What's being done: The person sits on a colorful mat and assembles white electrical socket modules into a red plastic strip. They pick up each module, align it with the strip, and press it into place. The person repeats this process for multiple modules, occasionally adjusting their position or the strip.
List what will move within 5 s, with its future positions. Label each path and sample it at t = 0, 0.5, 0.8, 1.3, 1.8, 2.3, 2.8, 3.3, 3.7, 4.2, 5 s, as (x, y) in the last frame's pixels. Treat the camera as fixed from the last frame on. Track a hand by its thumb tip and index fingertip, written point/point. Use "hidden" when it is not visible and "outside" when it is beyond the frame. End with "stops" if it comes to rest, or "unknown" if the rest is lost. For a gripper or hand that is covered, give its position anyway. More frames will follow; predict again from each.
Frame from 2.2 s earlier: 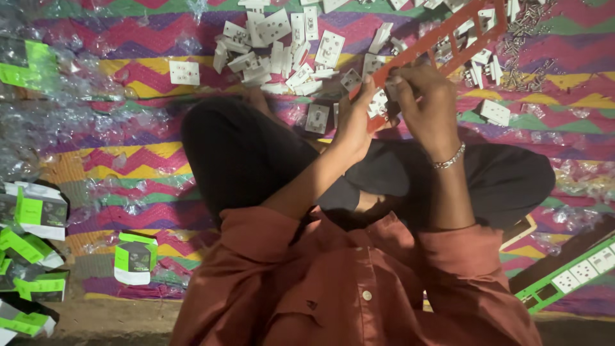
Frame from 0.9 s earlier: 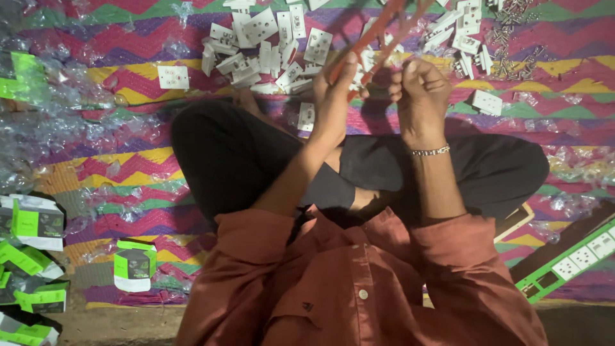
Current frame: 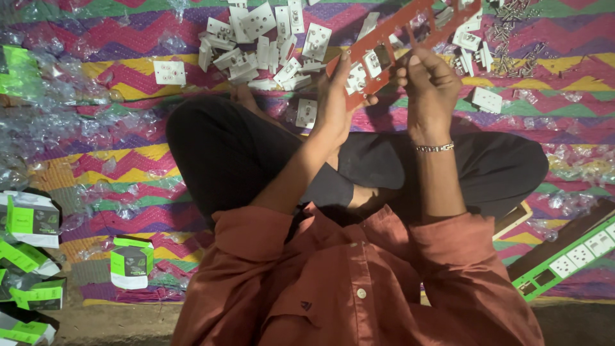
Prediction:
red plastic strip with white socket modules: (404, 43) (428, 38) (424, 42) (459, 46) (432, 54) (434, 10) (420, 7) (386, 23) outside hidden hidden
left hand: (345, 51)/(362, 50) (387, 57)/(398, 46) (393, 66)/(401, 50) (438, 73)/(438, 52) (400, 93)/(405, 62) (396, 61)/(399, 26) (388, 53)/(391, 19) (354, 64)/(356, 28) (361, 6)/outside unknown
right hand: (415, 58)/(410, 53) (413, 65)/(417, 62) (414, 65)/(417, 63) (447, 68)/(452, 61) (417, 78)/(424, 73) (415, 47)/(425, 41) (409, 43)/(420, 32) (378, 56)/(380, 56) (390, 26)/(391, 23) unknown

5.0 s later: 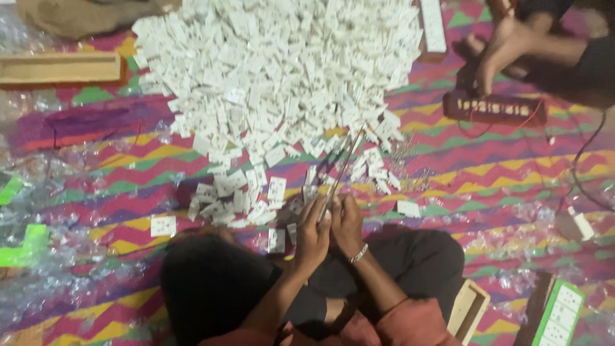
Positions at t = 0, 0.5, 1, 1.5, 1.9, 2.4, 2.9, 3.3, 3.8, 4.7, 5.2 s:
red plastic strip with white socket modules: (342, 173) (294, 147) (240, 140) (219, 152) (215, 158) (203, 166) (205, 177) (193, 175) (196, 201) stops
left hand: (328, 211)/(326, 195) (276, 180)/(280, 169) (218, 169)/(227, 160) (202, 174)/(208, 167) (202, 181)/(207, 173) (190, 188)/(195, 180) (191, 198)/(196, 190) (189, 205)/(186, 193) (197, 230)/(197, 219) (195, 225)/(196, 215) (203, 231)/(202, 222)
right hand: (335, 196)/(337, 201) (285, 173)/(287, 172) (236, 167)/(237, 165) (218, 173)/(219, 172) (214, 175)/(216, 178) (202, 183)/(204, 183) (205, 194)/(206, 192) (214, 192)/(213, 192) (205, 218)/(202, 220) (196, 209)/(195, 215) (201, 214)/(205, 218)

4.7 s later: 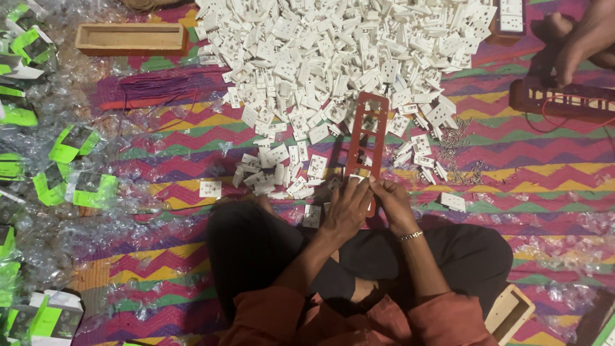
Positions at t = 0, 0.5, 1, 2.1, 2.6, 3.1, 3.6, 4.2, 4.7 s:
red plastic strip with white socket modules: (366, 152) (371, 157) (373, 179) (357, 156) (365, 173) (375, 124) (378, 136) (399, 135) (400, 111)
left hand: (365, 203)/(370, 186) (376, 215)/(380, 200) (379, 235)/(379, 225) (361, 196)/(357, 183) (371, 211)/(365, 196) (377, 161)/(370, 142) (388, 164)/(368, 146) (402, 169)/(400, 151) (410, 144)/(396, 129)
right hand: (371, 177)/(367, 186) (382, 185)/(381, 194) (380, 206)/(379, 212) (501, 189)/(511, 188) (462, 176)/(463, 172) (477, 130)/(479, 132) (450, 142)/(449, 139) (409, 155)/(407, 155) (414, 138)/(415, 139)

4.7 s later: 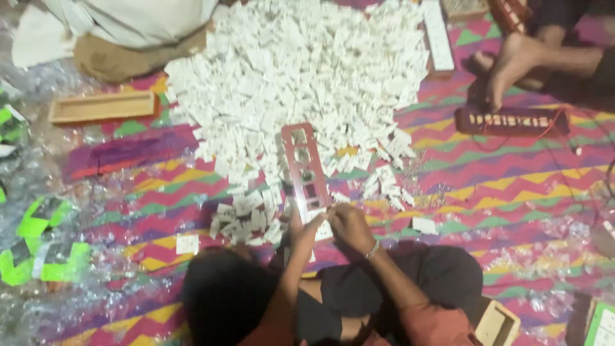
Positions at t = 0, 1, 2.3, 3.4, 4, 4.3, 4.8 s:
red plastic strip with white socket modules: (307, 179) (289, 182) (280, 199) (299, 240) (306, 230) (312, 231) (325, 237)
left hand: (325, 209)/(312, 194) (307, 214)/(296, 202) (298, 231)/(286, 212) (314, 275)/(304, 262) (326, 261)/(311, 251) (325, 258)/(320, 246) (336, 265)/(331, 251)
right hand: (320, 207)/(323, 206) (301, 218)/(311, 217) (292, 226)/(296, 233) (315, 270)/(316, 273) (323, 263)/(322, 252) (350, 254)/(346, 249) (412, 230)/(418, 229)

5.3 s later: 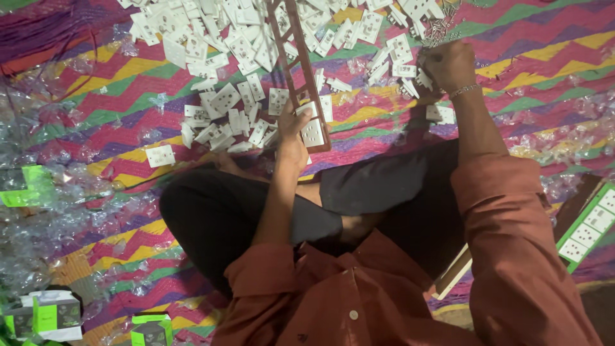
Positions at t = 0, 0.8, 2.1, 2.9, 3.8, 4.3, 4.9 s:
red plastic strip with white socket modules: (298, 69) (312, 91) (314, 88) (324, 78) (331, 79) (348, 91) (354, 92)
left hand: (308, 111)/(307, 94) (309, 125)/(317, 109) (314, 119)/(322, 102) (349, 126)/(318, 94) (341, 126)/(335, 114) (357, 135)/(352, 122) (362, 136)/(358, 128)
right hand: (414, 44)/(415, 38) (438, 46)/(434, 54) (327, 121)/(330, 121) (341, 112)/(344, 111) (345, 115)/(343, 109) (361, 121)/(359, 117) (366, 113)/(362, 120)

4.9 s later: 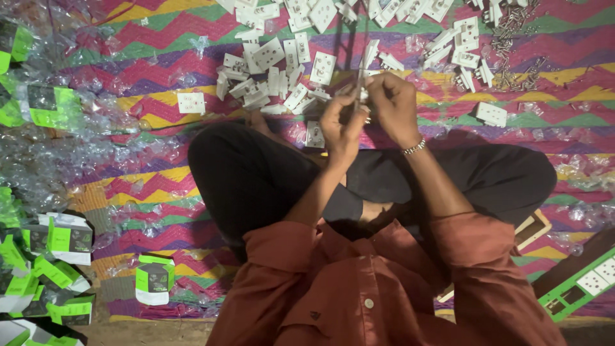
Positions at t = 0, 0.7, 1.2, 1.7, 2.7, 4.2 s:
red plastic strip with white socket modules: (364, 53) (369, 55) (371, 61) (374, 61) (380, 71) (374, 79)
left hand: (363, 107)/(361, 97) (364, 112)/(362, 100) (364, 113)/(363, 104) (367, 114)/(365, 104) (373, 123)/(371, 111) (372, 120)/(371, 101)
right hand: (373, 81)/(367, 88) (374, 86)/(369, 92) (374, 87)/(370, 94) (379, 89)/(372, 94) (385, 97)/(385, 109) (375, 110)/(375, 107)

